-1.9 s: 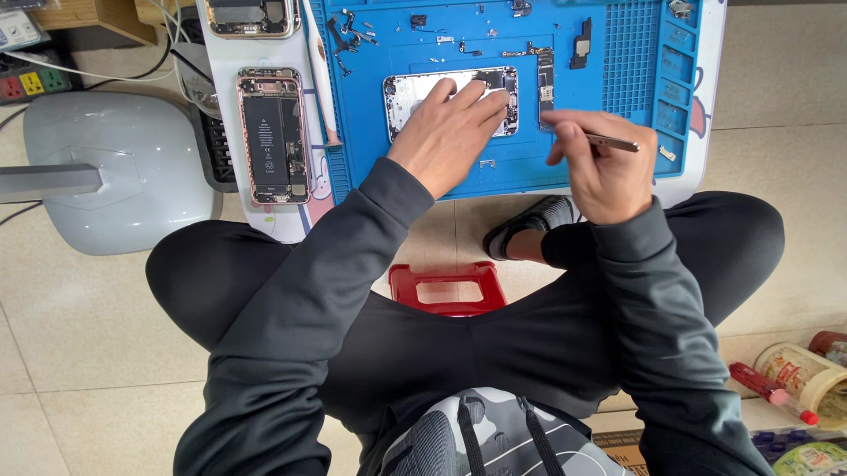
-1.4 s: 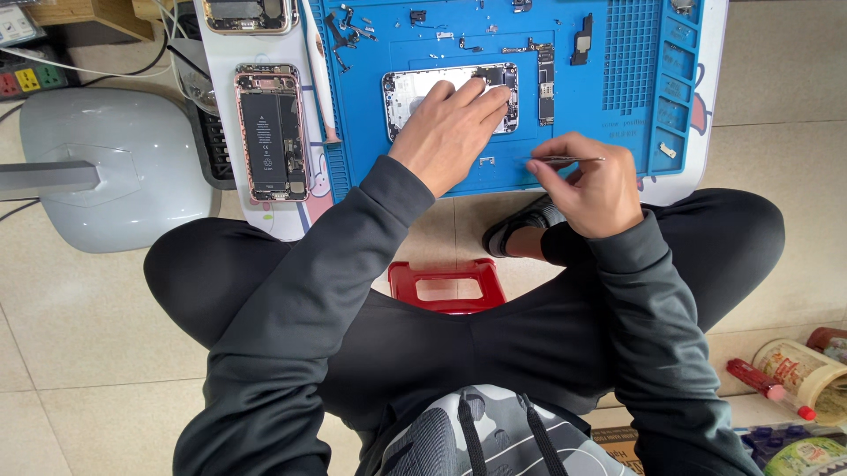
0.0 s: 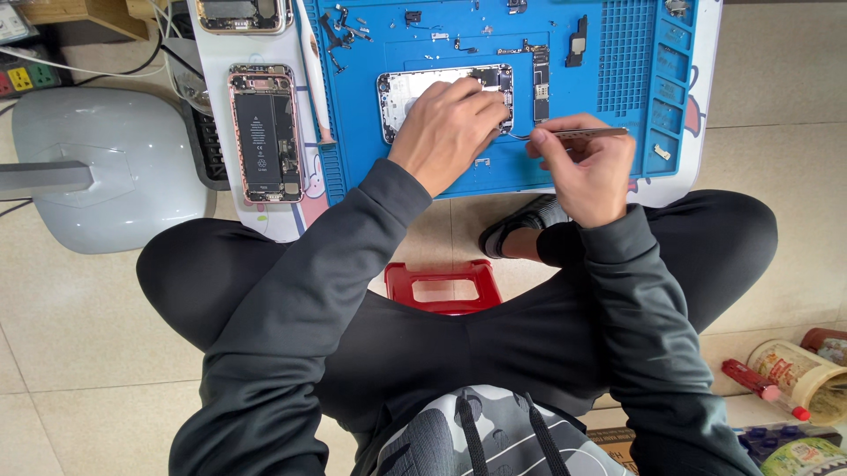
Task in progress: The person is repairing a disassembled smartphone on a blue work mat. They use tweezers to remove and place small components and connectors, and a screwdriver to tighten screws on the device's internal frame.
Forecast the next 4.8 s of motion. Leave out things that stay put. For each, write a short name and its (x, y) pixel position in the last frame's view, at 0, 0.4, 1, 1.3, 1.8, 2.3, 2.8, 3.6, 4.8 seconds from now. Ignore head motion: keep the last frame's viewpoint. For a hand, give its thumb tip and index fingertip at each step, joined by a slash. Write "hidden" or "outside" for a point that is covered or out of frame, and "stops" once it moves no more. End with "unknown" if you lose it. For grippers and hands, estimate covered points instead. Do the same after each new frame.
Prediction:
metal tweezers: (572, 134) (564, 131) (568, 136) (552, 161) (545, 161) (558, 152) (571, 94) (556, 100) (558, 99)
right hand: (537, 128)/(536, 136) (528, 126)/(524, 135) (530, 130)/(534, 126) (516, 144)/(519, 141) (512, 144)/(513, 140) (522, 138)/(527, 135) (540, 83)/(540, 89) (529, 91)/(532, 92) (532, 88)/(532, 93)

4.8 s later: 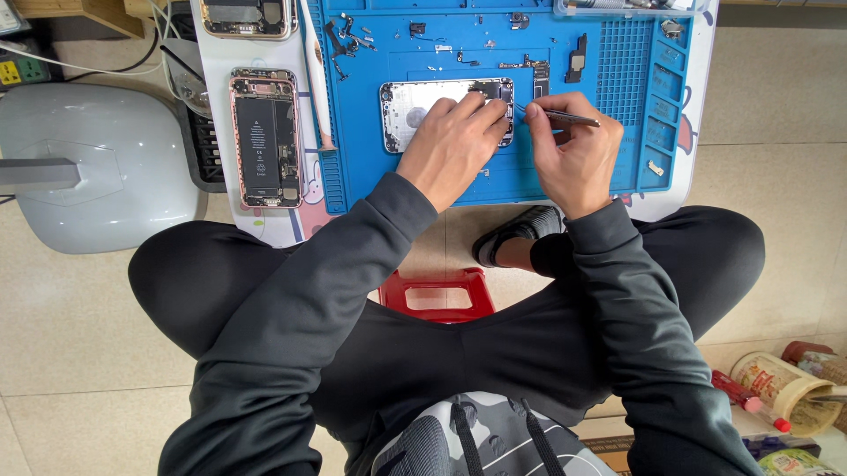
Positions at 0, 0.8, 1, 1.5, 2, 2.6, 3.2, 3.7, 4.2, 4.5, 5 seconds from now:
metal tweezers: (559, 115) (558, 115) (558, 116) (559, 115) (557, 117) (549, 124) (543, 127) (546, 127) (547, 125) (547, 125) (633, 115)
left hand: (510, 141)/(507, 120) (510, 140)/(505, 119) (509, 140)/(505, 119) (509, 140)/(508, 118) (487, 130)/(502, 120) (487, 131)/(502, 122) (486, 131)/(501, 119) (487, 130)/(501, 120) (486, 131)/(501, 121) stops
right hand: (534, 103)/(533, 108) (535, 104)/(535, 108) (535, 105)/(535, 110) (535, 104)/(535, 109) (530, 109)/(534, 111) (530, 115)/(532, 116) (526, 118)/(528, 118) (525, 118)/(528, 118) (527, 117)/(529, 115) (528, 116)/(529, 116) (609, 87)/(607, 77)

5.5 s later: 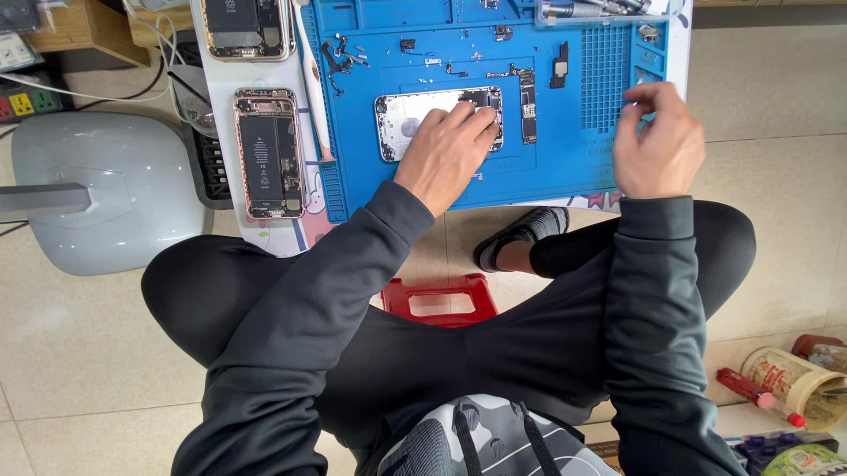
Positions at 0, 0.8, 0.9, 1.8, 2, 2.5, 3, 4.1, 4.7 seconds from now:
gray precision screwdriver: hidden outside outside (592, 72) (547, 106) (553, 85) (536, 93) (529, 88) (514, 81)
left hand: (473, 139)/(490, 127) (470, 143)/(491, 126) (472, 141)/(490, 125) (482, 147)/(492, 127) (495, 151)/(495, 129) (482, 144)/(490, 127) stops
right hand: (635, 108)/(628, 98) outside outside (587, 72)/(592, 62) (539, 106)/(546, 96) (533, 85)/(534, 83) (516, 99)/(518, 92) (506, 96)/(524, 65) (501, 73)/(508, 71)

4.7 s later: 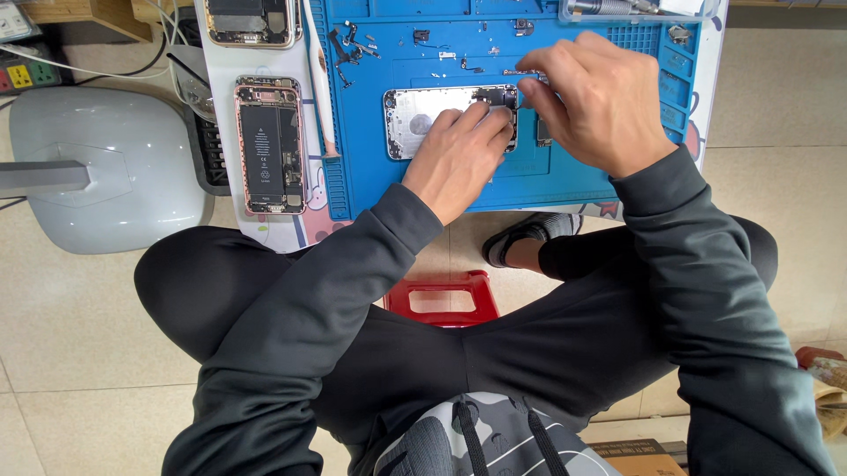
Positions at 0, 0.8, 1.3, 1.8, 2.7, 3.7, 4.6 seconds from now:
gray precision screwdriver: (537, 82) (536, 78) (534, 79) (535, 82) hidden outside outside
left hand: (494, 144)/(506, 129) (492, 149)/(506, 126) (494, 147)/(507, 128) (493, 153)/(507, 127) (497, 152)/(508, 125) (498, 158)/(507, 127) (500, 160)/(499, 138)
right hand: (523, 73)/(531, 71) (535, 68)/(526, 60) (528, 69)/(534, 66) (528, 74)/(517, 55) unknown

